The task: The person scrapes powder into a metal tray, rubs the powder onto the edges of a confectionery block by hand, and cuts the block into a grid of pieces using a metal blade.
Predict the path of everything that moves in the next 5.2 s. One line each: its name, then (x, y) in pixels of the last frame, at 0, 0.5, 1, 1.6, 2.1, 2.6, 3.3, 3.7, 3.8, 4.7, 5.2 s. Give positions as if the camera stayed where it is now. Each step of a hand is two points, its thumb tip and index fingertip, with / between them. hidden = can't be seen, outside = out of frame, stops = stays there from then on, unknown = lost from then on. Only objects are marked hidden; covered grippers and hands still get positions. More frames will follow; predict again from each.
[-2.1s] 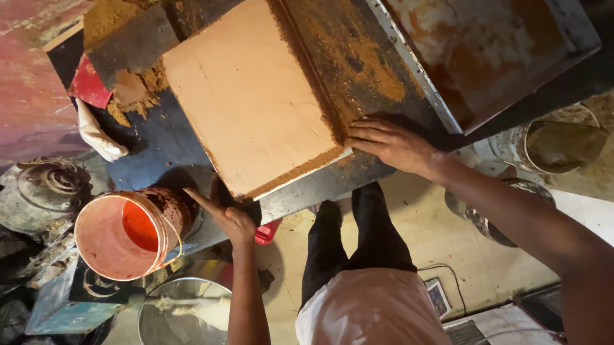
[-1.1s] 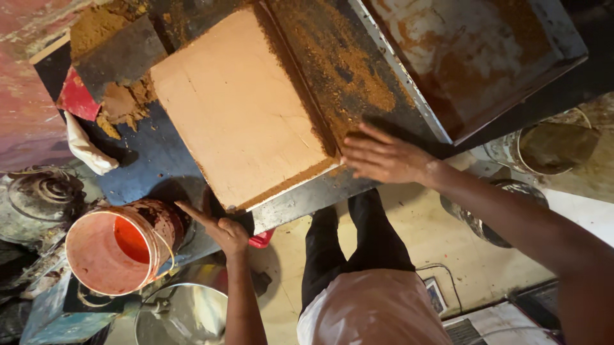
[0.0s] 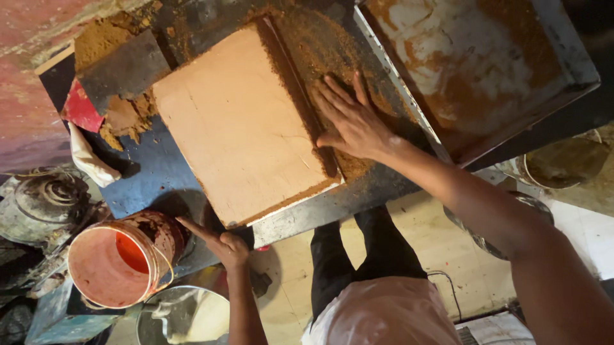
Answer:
tan cake slab on a thin metal sheet: (244, 123) (244, 123) (249, 135) (246, 124) (243, 130) (238, 120) (237, 125) (258, 116) (252, 119) (227, 122) (227, 122)
left hand: (225, 235)/(176, 219) (232, 241)/(180, 223) (240, 241)/(225, 231) (145, 219)/(145, 185) (158, 226)/(134, 206) (158, 216)/(138, 194) (152, 221)/(154, 192) (150, 164)/(163, 139) (163, 163)/(160, 148) outside (389, 144)/(378, 103)
right hand: (314, 144)/(313, 90) (290, 37)/(276, 7) (271, 19)/(278, 21) (322, 31)/(338, 51) (251, 16)/(222, 16) (348, 64)/(323, 61) (345, 72)/(323, 61) (356, 99)/(345, 88) (345, 89)/(342, 83) outside outside

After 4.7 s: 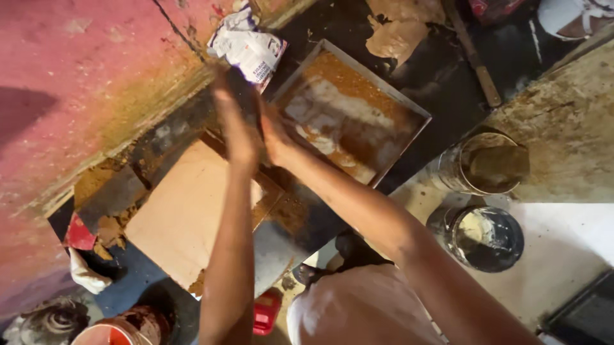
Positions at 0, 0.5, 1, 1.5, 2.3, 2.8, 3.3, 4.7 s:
long knife with a wooden handle: (468, 46) outside (418, 68) (214, 149) (275, 165) (258, 127) (258, 170) (172, 208)
left hand: (222, 96)/(213, 66) (291, 179)/(276, 155) (325, 195)/(309, 170) (246, 254)/(249, 251) (265, 277)/(261, 267) (284, 241)/(263, 229) (113, 244)/(134, 231) (181, 273)/(219, 234)
right hand: (251, 91)/(246, 90) (474, 7)/outside (424, 72)/(429, 64) (231, 192)/(228, 188) outside/(400, 1) (275, 175)/(272, 163) (291, 216)/(286, 188) (217, 231)/(188, 199)

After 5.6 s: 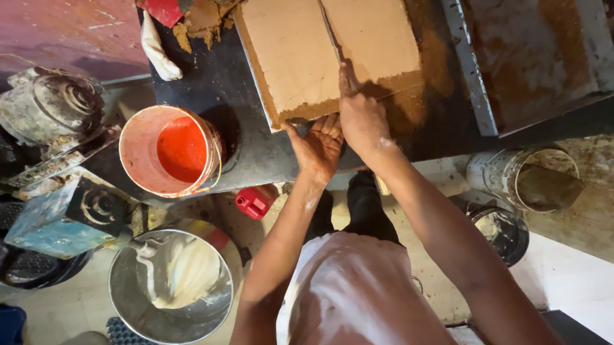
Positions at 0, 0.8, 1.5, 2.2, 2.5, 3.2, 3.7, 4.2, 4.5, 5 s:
long knife with a wooden handle: (339, 56) (349, 98) (370, 166) (320, 82) (312, 78) (314, 76) (313, 75) (311, 83) (318, 100) (327, 126)
left hand: (282, 121)/(332, 109) (282, 119)/(325, 120) (289, 116)/(328, 117) (293, 136)/(238, 114) (301, 134)/(248, 112) (302, 131)/(258, 109) stops
right hand: (353, 107)/(350, 63) (365, 151)/(360, 108) (386, 216)/(382, 180) (338, 151)/(339, 98) (323, 136)/(323, 86) (328, 134)/(324, 88) (331, 130)/(327, 87) (330, 135)/(325, 94) (339, 153)/(333, 108) (343, 170)/(335, 130)

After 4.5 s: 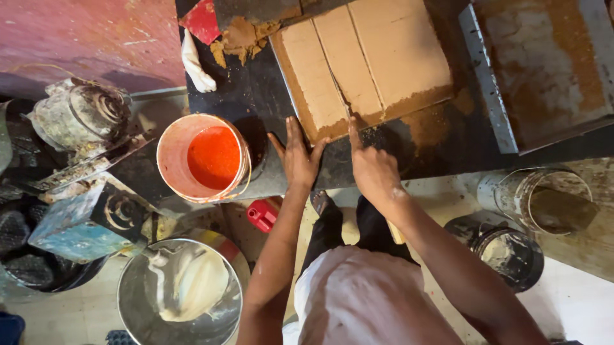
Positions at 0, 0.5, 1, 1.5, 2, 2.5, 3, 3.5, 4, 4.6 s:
long knife with a wooden handle: (346, 109) (352, 135) (399, 220) (434, 73) (423, 52) (419, 63) (425, 87) (424, 122) (579, 90) (588, 54)
left hand: (326, 138)/(288, 117) (326, 138)/(288, 116) (330, 139)/(282, 114) (374, 144)/(376, 134) (350, 123)/(403, 112) (347, 123)/(401, 112) (344, 121)/(398, 113) (344, 119)/(399, 107) (362, 128)/(395, 126) (277, 131)/(289, 130)
right hand: (364, 161)/(360, 117) (365, 179)/(359, 139) (418, 280)/(417, 240) (438, 149)/(444, 99) (423, 108)/(432, 59) (426, 108)/(429, 65) (438, 146)/(437, 100) (437, 174)/(436, 137) (561, 171)/(583, 137) (490, 91)/(485, 89)

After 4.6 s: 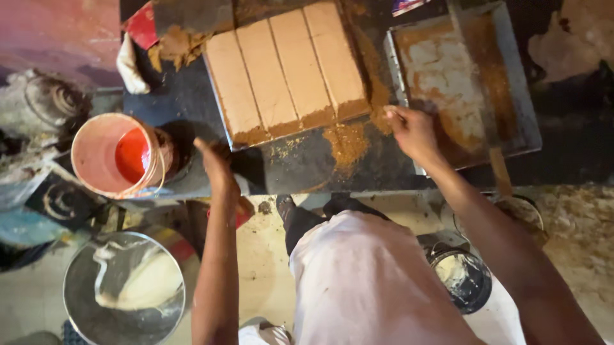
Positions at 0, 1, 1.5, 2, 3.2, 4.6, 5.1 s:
tan cake slab on a thin metal sheet: (286, 75) (283, 77) (288, 74) (285, 84) (292, 111) (297, 91) (295, 87)
left hand: (195, 142)/(218, 142) (199, 119)/(231, 131) (192, 124)/(228, 132) (187, 132)/(230, 136) (272, 113)/(291, 104) (228, 154)/(249, 148) (237, 134)/(249, 154)
right hand: (394, 115)/(391, 113) (370, 103)/(371, 102) (375, 105)/(375, 104) (386, 102)/(371, 102) (392, 98)/(364, 105) (355, 159)/(333, 148) (380, 165)/(353, 156)

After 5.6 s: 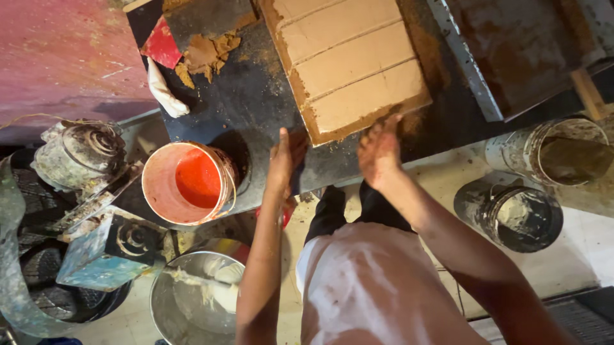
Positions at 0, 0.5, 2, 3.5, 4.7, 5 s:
tan cake slab on a thin metal sheet: (345, 56) (345, 56) (333, 66) (371, 35) (366, 44) (366, 44)
left hand: (284, 131)/(301, 133) (258, 138)/(277, 132) (294, 127)/(264, 113) (250, 11)/(268, 1) (304, 149)/(312, 133) (326, 156)/(293, 131)
right hand: (405, 118)/(381, 127) (382, 144)/(349, 149) outside/(387, 8) (463, 85)/(459, 75) (477, 66)/(471, 56) (451, 87)/(454, 73)

